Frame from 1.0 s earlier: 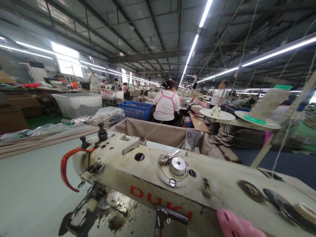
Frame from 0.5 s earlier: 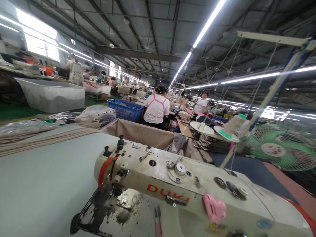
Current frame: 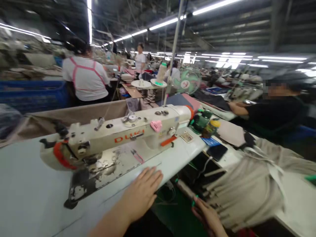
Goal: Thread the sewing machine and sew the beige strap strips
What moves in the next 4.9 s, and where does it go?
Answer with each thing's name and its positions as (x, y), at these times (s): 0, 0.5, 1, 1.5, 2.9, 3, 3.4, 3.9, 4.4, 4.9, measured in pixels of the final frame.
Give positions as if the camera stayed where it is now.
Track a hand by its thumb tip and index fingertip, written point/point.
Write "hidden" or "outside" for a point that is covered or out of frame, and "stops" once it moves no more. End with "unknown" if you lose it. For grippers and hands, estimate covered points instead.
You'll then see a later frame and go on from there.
beige thread cone with green core: (187, 190) (190, 190) (155, 177) (151, 180) (145, 171) (146, 172) (147, 175) (145, 177) (147, 173) (148, 180)
left hand: (153, 194)/(165, 176) (177, 220)/(177, 207) (142, 185)/(153, 184) (145, 184)/(152, 181) (142, 173)/(142, 168) (143, 174)/(142, 168) (149, 179)/(142, 171) unknown
right hand: (195, 196)/(195, 198) (203, 202)/(203, 190) (169, 199)/(169, 183) (167, 204)/(165, 190) (169, 204)/(161, 198) (168, 203)/(162, 197) (168, 200)/(158, 194) (161, 201)/(155, 196) (161, 209)/(154, 214) (193, 176)/(188, 174)

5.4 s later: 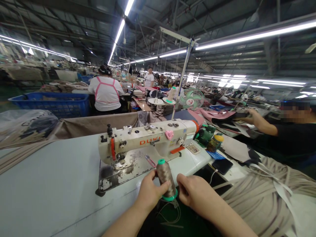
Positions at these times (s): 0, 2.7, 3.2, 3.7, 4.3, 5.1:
beige thread cone with green core: (166, 179) (159, 87) stops
right hand: (184, 187)/(182, 189) (151, 97)/(154, 102) (157, 107)/(160, 116) (163, 117)/(161, 120) (168, 113)/(169, 118) (161, 105)/(160, 108)

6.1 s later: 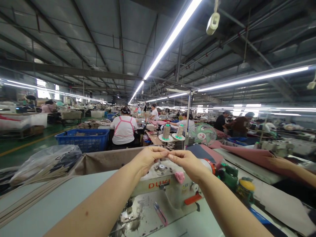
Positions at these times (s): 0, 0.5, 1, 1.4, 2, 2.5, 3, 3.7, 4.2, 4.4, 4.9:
left hand: (170, 152)/(168, 152) (172, 150)/(169, 150) (163, 142)/(165, 143) (159, 134)/(161, 134) (163, 131)/(160, 132) (161, 129)/(158, 131) (161, 128)/(159, 131) (163, 136)/(161, 137) (165, 144)/(162, 141) (165, 156)/(166, 149) (160, 158)/(165, 159)
right hand: (167, 155)/(164, 156) (166, 159)/(168, 160) (165, 138)/(163, 141) (162, 131)/(161, 133) (159, 133)/(161, 135) (159, 134)/(160, 133) (159, 134)/(157, 136) (164, 136)/(163, 138) (167, 136)/(167, 138) (169, 135)/(170, 139) (168, 157)/(159, 154)

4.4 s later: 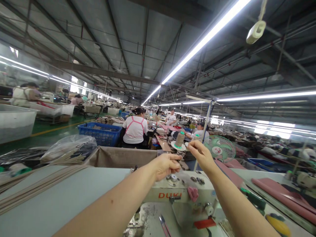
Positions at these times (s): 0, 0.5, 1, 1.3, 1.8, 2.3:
left hand: (182, 167)/(183, 159) (177, 169)/(183, 171) (176, 171)/(178, 167) (174, 169)/(174, 163) unknown
right hand: (189, 146)/(189, 150) (187, 170)/(177, 164) (186, 167)/(181, 173) (190, 162)/(186, 156) unknown

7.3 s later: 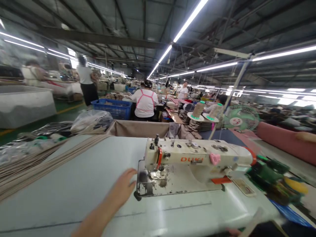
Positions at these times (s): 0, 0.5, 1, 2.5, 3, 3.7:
pink thread snips: hidden hidden (156, 204) (153, 197) (155, 197) (130, 197)
beige strap strip: hidden hidden (151, 188) (149, 182) (149, 181) (110, 186)
left hand: (134, 179)/(138, 172) (146, 163)/(149, 157) (149, 164)/(150, 154) (145, 163)/(149, 161) (139, 156)/(138, 160) (114, 187)/(113, 187)

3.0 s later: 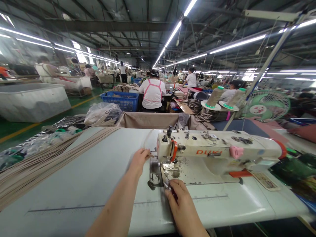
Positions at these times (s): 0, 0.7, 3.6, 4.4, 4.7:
pink thread snips: (170, 189) (145, 188) (166, 199) stops
beige strap strip: (162, 172) (125, 176) (164, 176) stops
left hand: (150, 148)/(149, 152) (129, 178)/(128, 177) (144, 191)/(148, 183) (160, 188)/(164, 176) (160, 189)/(164, 176)
right hand: (168, 189)/(165, 185) (146, 183)/(141, 193) (174, 203)/(166, 181) stops

